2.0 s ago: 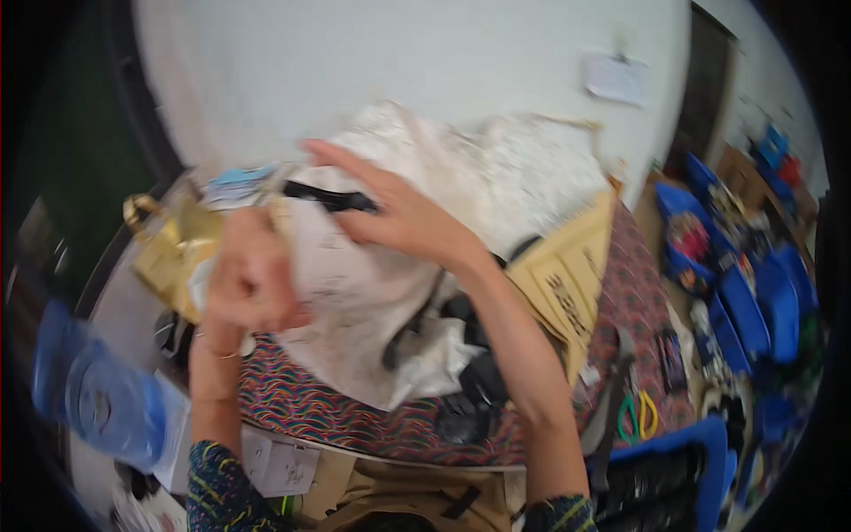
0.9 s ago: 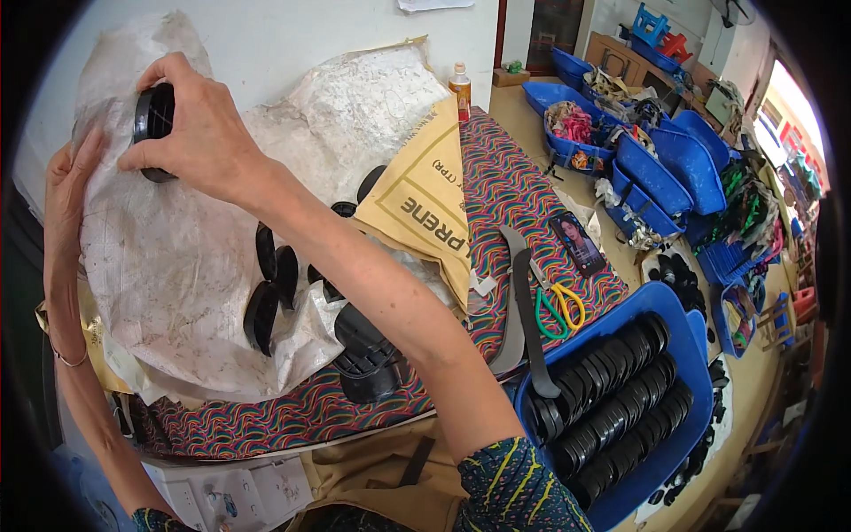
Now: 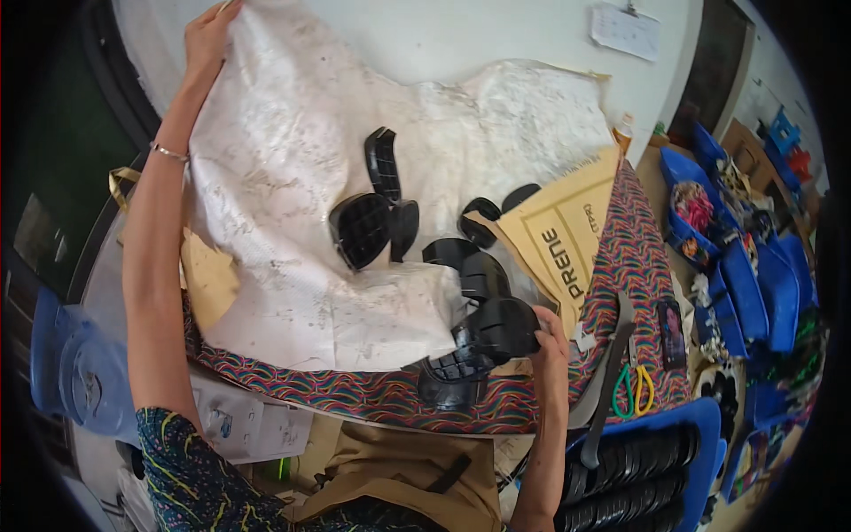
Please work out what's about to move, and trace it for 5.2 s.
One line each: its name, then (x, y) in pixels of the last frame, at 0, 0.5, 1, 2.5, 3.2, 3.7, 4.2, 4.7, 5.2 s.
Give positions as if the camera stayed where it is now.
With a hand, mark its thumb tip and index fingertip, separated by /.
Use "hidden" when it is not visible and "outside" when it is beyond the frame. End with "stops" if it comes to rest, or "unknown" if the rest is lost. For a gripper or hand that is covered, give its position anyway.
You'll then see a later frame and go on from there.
large white woven sack with brown paper backing: (379, 213) (370, 189) (371, 196) (384, 189) (392, 178) (403, 184) (398, 186) (376, 163) (387, 170)
black rubber sole piece: (507, 327) (497, 285) stops
black rubber sole piece: (359, 230) (359, 230) (359, 230) (337, 243) (381, 260) (479, 336) (462, 347) stops
black rubber sole piece: (383, 164) (383, 164) (383, 164) (383, 164) (383, 164) (383, 164) (383, 164) (377, 174) (446, 189)
left hand: (234, 1)/(239, 3) outside (249, 2)/(252, 4) outside (214, 17)/(214, 23) (234, 11)/(229, 14) (211, 9)/(221, 13) outside (227, 40)/(236, 52)
right hand: (532, 339)/(536, 310) (340, 253)/(355, 194) (436, 263)/(445, 234) (350, 238)/(334, 209) (400, 264)/(401, 255) (497, 359)/(495, 326) (500, 333)/(513, 299) (362, 185)/(402, 128) (428, 210)/(461, 162)

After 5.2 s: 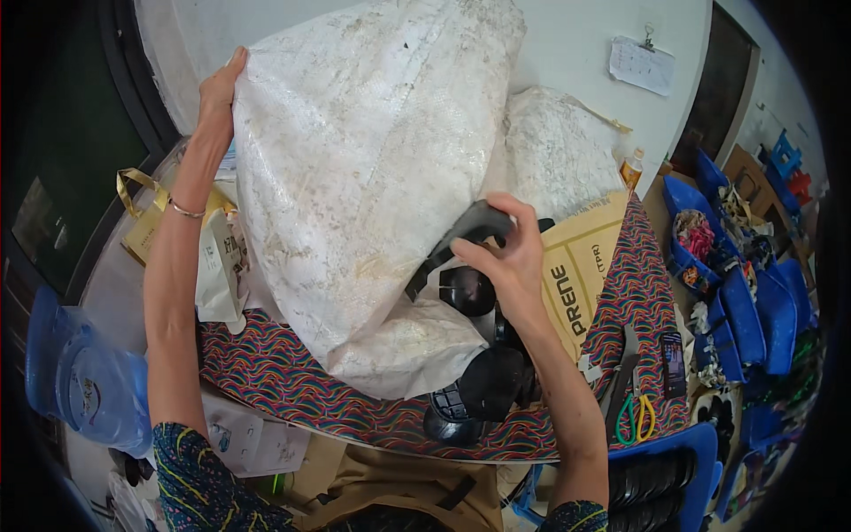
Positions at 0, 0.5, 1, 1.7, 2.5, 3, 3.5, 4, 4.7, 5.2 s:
large white woven sack with brown paper backing: (406, 199) (398, 217) (413, 229) (421, 240) (416, 247) (411, 245) (418, 232) (430, 229) (446, 185) (430, 160)
black rubber sole piece: (523, 324) (523, 324) (523, 324) (523, 324) (548, 349) (543, 346) (543, 351) (550, 351) (558, 342) (562, 333)
black rubber sole piece: (492, 382) (492, 382) (492, 382) (492, 382) (492, 382) (483, 395) (476, 400) (479, 379) (500, 387) (510, 373)
black rubber sole piece: (475, 229) (534, 306) (403, 389) stops
left hand: (251, 49)/(258, 63) (232, 79)/(237, 93) (270, 141)/(255, 108) (399, 278)/(395, 256) (445, 353)/(458, 321) (429, 307)/(430, 288) (430, 165)/(413, 137) (435, 140)/(434, 115) outside outside
right hand: (456, 248)/(488, 201) (546, 325)/(567, 274) (453, 372)/(432, 305) (503, 285)/(511, 246) (582, 313)/(572, 308) (510, 385)/(542, 346) (510, 404)/(542, 375) (509, 413)/(542, 383) (502, 388)/(571, 361) (528, 357)/(566, 348)

